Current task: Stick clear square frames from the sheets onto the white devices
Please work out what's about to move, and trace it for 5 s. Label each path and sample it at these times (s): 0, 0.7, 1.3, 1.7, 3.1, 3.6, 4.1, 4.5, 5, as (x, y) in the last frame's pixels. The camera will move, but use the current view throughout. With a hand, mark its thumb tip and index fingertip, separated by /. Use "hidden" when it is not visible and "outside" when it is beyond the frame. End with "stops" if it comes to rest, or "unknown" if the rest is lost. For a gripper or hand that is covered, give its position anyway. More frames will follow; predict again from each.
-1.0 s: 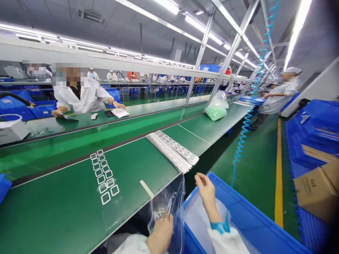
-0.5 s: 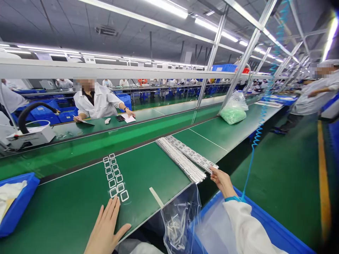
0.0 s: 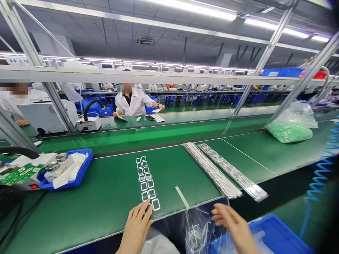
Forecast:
clear sheet of square frames: (146, 184) (178, 155) (231, 166) (227, 166) stops
glossy white backing sheet: (158, 118) (158, 118) (158, 118) (158, 118) (158, 118) (158, 118) (158, 118) (158, 118) (185, 161)
blue anti-static strap with coiled cord: hidden hidden hidden hidden (149, 187) (150, 87) (159, 69) stops
left hand: (148, 218)/(154, 205) (163, 208)/(163, 194) unknown
right hand: (220, 206)/(217, 205) (208, 165)/(198, 158) (252, 179)/(241, 171) (244, 172)/(243, 169) (144, 172)/(145, 178) (142, 79)/(146, 80) (196, 145)/(195, 144) (192, 173)/(191, 166) (200, 165)/(198, 167)

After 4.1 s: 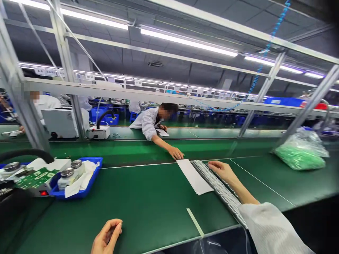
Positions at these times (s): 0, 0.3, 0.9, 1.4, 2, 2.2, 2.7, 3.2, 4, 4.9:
glossy white backing sheet: (194, 176) (194, 176) (196, 177) (217, 170) (189, 182) (189, 181) (191, 181) (190, 183) (184, 185) (191, 185)
right hand: (208, 165)/(207, 164) (203, 195)/(201, 188) (211, 187)/(209, 189) (226, 190)/(224, 183) (212, 197)/(210, 197) (208, 195)/(207, 199) (207, 194)/(207, 198) (207, 193)/(206, 197) (199, 190)/(199, 186) (228, 173)/(229, 165)

